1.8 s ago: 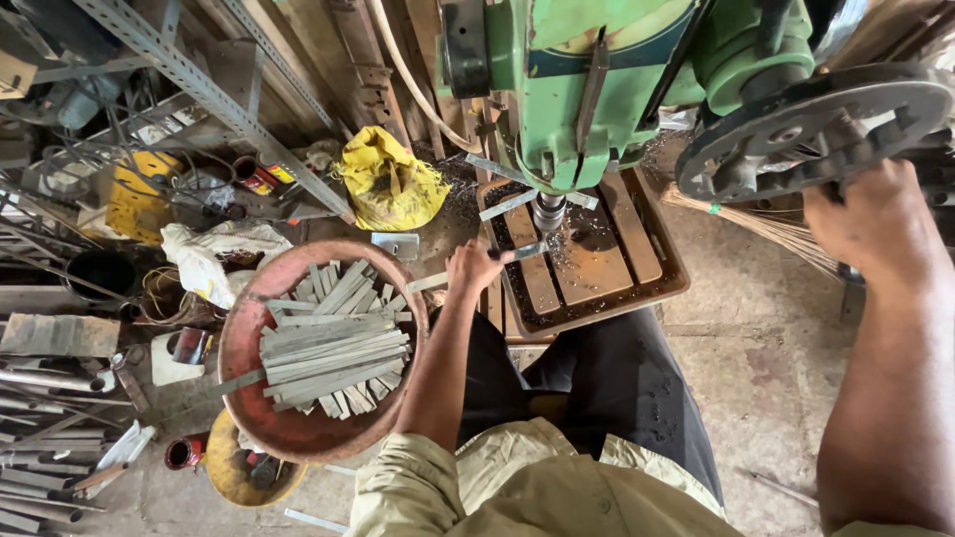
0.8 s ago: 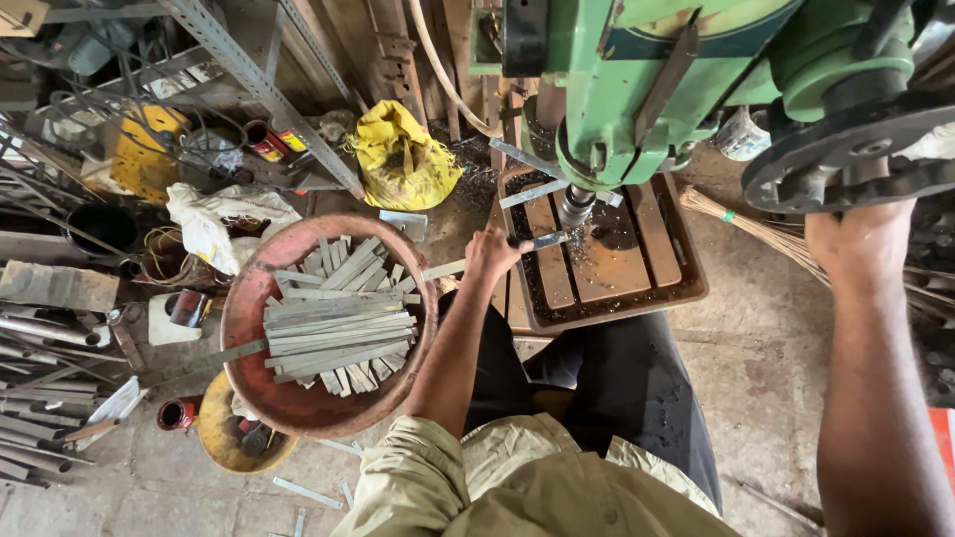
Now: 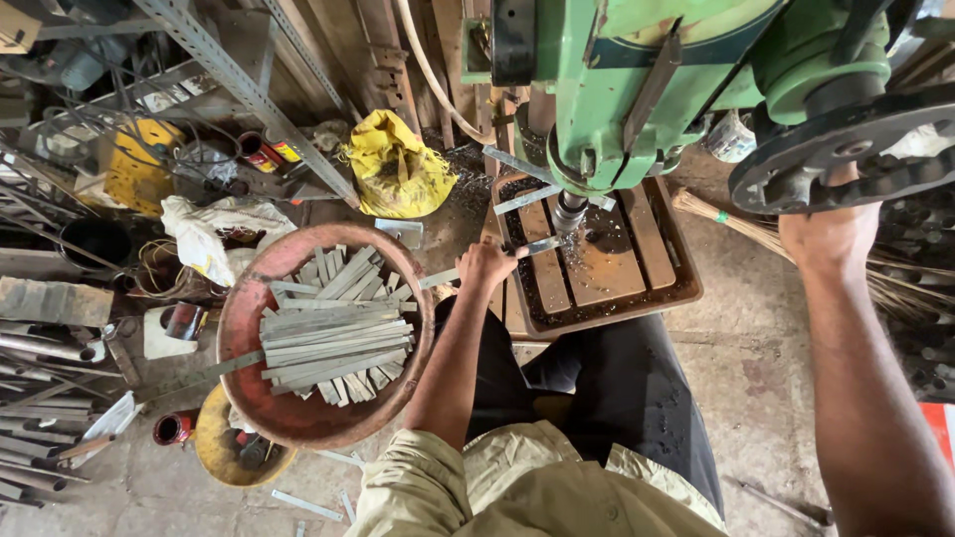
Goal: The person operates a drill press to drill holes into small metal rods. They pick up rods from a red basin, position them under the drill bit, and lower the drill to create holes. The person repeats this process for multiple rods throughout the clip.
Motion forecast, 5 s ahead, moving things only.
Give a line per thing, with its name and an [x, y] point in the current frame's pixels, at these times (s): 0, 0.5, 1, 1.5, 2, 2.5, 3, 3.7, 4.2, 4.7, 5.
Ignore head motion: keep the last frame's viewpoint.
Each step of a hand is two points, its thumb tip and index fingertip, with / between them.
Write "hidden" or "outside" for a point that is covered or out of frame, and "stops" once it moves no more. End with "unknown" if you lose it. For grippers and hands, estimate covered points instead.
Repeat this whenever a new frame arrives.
black drill press handwheel: [855, 152] [849, 152] [844, 155] [848, 153] [848, 155] [838, 155] [835, 145] [841, 137] [856, 150] [853, 158] [850, 155]
flat grey metal strip: [489, 263] [490, 265] [486, 265] [490, 264] [489, 266] [487, 265] [468, 254] [446, 250] [453, 258] [489, 259] [489, 258]
left hand: [517, 259]/[498, 258] [523, 256]/[494, 265] [507, 258]/[491, 257] [520, 252]/[490, 262] [515, 256]/[494, 267] [518, 254]/[492, 267] [486, 243]/[475, 255] [445, 251]/[424, 243] [464, 257]/[440, 257] [491, 258]/[481, 253] [492, 257]/[478, 252]
right hand: [800, 167]/[807, 159] [788, 166]/[802, 161] [798, 164]/[807, 154] [808, 162]/[812, 153] [806, 159]/[809, 146] [805, 161]/[803, 151] [852, 209]/[850, 184] [850, 198]/[865, 148] [848, 203]/[864, 153] [839, 191]/[850, 153] [830, 180]/[840, 157]

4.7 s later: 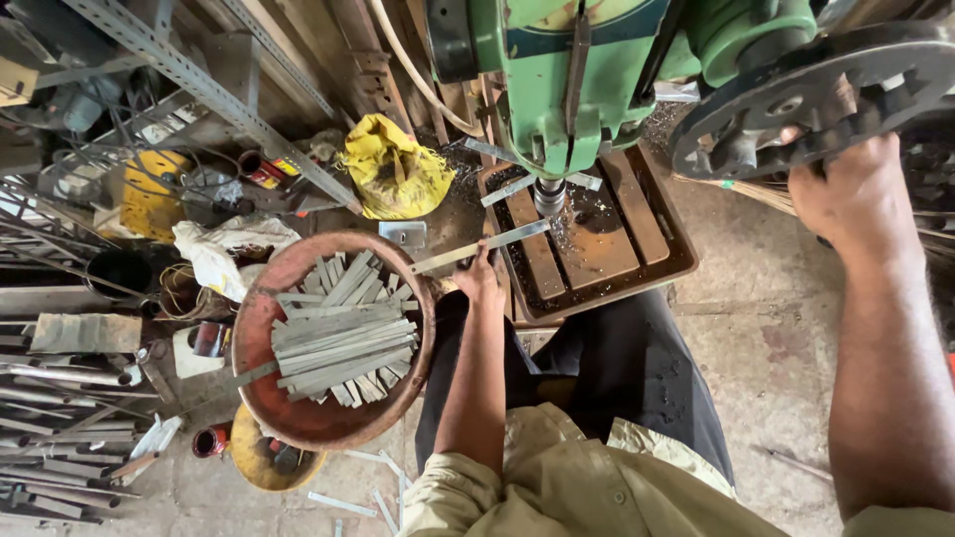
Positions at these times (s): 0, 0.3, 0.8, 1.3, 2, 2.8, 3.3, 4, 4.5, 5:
black drill press handwheel: [809, 103] [753, 104] [729, 112] [704, 112] [694, 117] [782, 91] [792, 90] [809, 88] [825, 86] [820, 87]
left hand: [482, 245]/[472, 241] [484, 244]/[470, 240] [485, 243]/[469, 242] [466, 248]/[465, 239] [483, 241]/[470, 240] [497, 243]/[490, 229] [502, 234]/[485, 241] [504, 229]/[480, 236] stops
right hand: [798, 139]/[805, 98] [788, 129]/[794, 103] [783, 124]/[790, 102] [804, 136]/[796, 122] [771, 128]/[785, 97] [778, 127]/[785, 112] [778, 119]/[783, 115] [772, 116]/[777, 111] [772, 117]/[780, 104] [769, 109]/[771, 107]

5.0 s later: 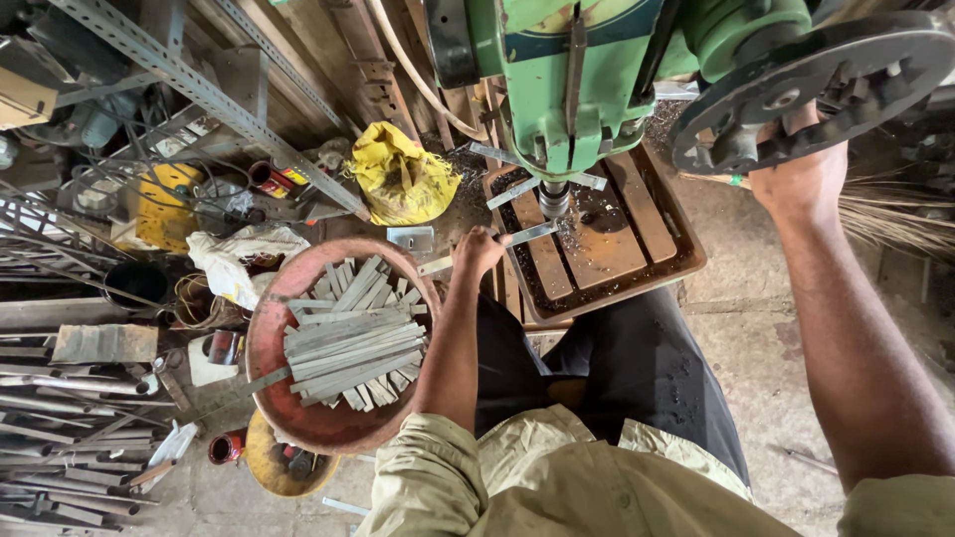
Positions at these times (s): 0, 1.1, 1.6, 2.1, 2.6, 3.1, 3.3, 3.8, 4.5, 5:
black drill press handwheel: [806, 95] [692, 178] [692, 178] [692, 178] [771, 115] [776, 86] [757, 100] [583, 105] [626, 178] [703, 100]
flat grey metal strip: [488, 248] [385, 426] hidden hidden hidden hidden hidden hidden hidden hidden
flat grey metal strip: hidden hidden hidden [372, 359] [384, 321] [483, 258] [490, 261] stops
left hand: [511, 236]/[484, 242] [402, 409]/[396, 408] [374, 387]/[366, 363] [377, 349]/[378, 339] [394, 303]/[393, 294] [520, 245]/[493, 261] [529, 242]/[493, 246] [523, 246]/[497, 256] stops

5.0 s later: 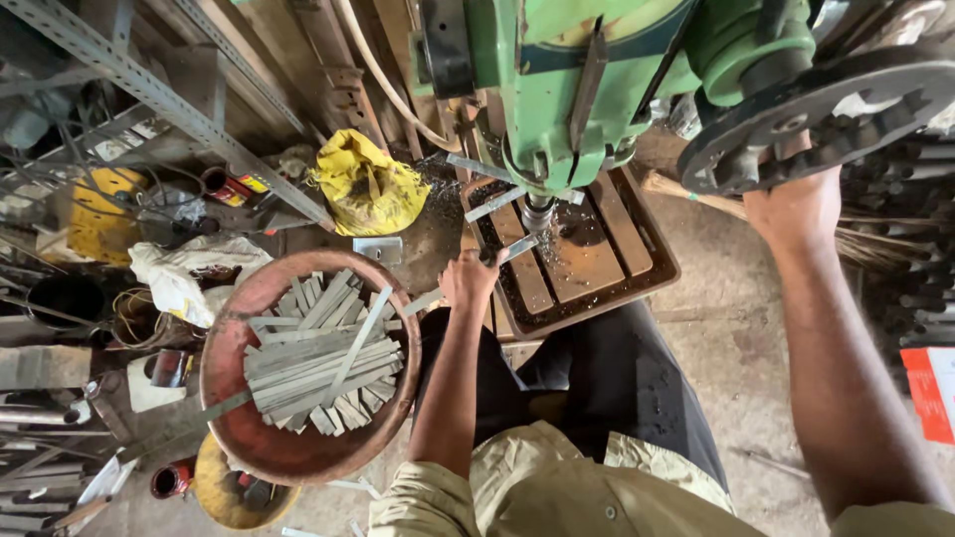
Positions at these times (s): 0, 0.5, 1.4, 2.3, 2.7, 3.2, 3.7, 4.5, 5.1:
black drill press handwheel: [813, 121] [803, 106] [841, 131] [902, 125] [886, 129] [895, 137] outside [909, 160] [794, 163]
flat grey metal strip: [472, 274] [471, 275] [473, 275] [472, 272] [467, 271] [465, 267] [374, 276] [469, 265] [468, 264]
left hand: [508, 252]/[475, 266] [506, 250]/[477, 264] [483, 273]/[472, 270] [482, 269]/[471, 270] [482, 265]/[473, 272] [479, 257]/[468, 269] [383, 268]/[372, 256] [473, 266]/[459, 262] [445, 274]/[450, 262]
right hand: [750, 146]/[773, 123] [749, 142]/[772, 128] [751, 140]/[764, 119] [766, 140]/[762, 126] [744, 134]/[746, 137] [785, 166]/[805, 167] [803, 163]/[822, 156] [798, 168]/[807, 147] [780, 156]/[791, 138]

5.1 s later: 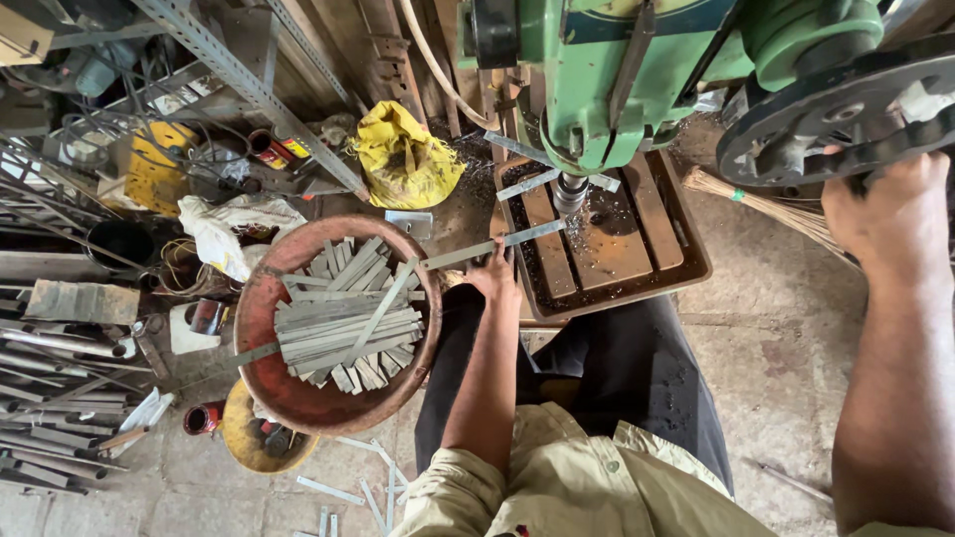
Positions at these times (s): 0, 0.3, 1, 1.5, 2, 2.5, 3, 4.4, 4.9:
black drill press handwheel: [851, 115] [851, 118] [859, 112] [861, 106] [855, 112] [860, 110] [861, 122] [830, 109] [823, 113]
flat grey metal strip: [494, 245] [494, 244] [495, 242] [495, 242] [493, 241] [491, 244] [493, 244] [483, 243] [375, 386]
left hand: [470, 251]/[476, 241] [493, 245]/[480, 241] [495, 247]/[487, 249] [509, 241]/[506, 233] [504, 243]/[495, 233] [511, 235]/[493, 237] [515, 235]/[502, 234] [508, 231]/[486, 238] [396, 373]/[377, 377]
right hand: [835, 157]/[850, 139] [832, 158]/[847, 137] [802, 140]/[832, 113] [807, 156]/[828, 126] [797, 133]/[821, 103] [798, 141]/[814, 121] [810, 133]/[822, 118] [830, 171]/[869, 159] [818, 150]/[842, 144]

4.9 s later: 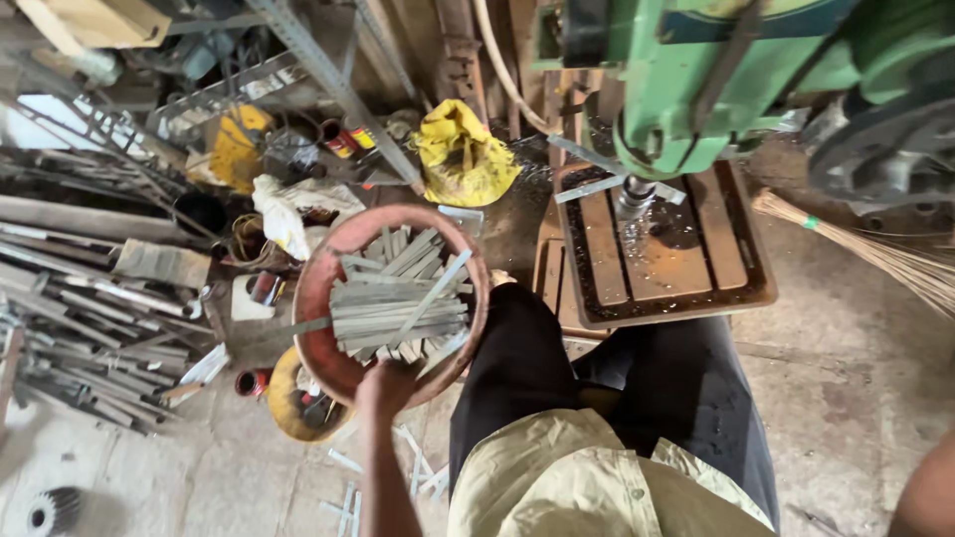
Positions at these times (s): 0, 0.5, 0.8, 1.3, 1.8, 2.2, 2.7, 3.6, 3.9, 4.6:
black drill press handwheel: [903, 145] [903, 145] [942, 133] [941, 136] [949, 134] [947, 136] [939, 138] [937, 132] [929, 132] [941, 138]
flat grey metal strip: [431, 297] [418, 304] [488, 276] [538, 257] [543, 250] stops
left hand: [431, 366]/[413, 368] [432, 289]/[418, 289] [504, 263]/[508, 261] [572, 246]/[546, 259] [576, 244]/[548, 251] stops
right hand: [888, 180]/[915, 175] [916, 181]/[936, 177] [937, 194]/[954, 191] [928, 190]/[949, 141] [932, 196]/[954, 175] [914, 189]/[933, 170] [885, 180]/[910, 153] [912, 191]/[947, 161] [902, 186]/[919, 159] [876, 187]/[926, 148]

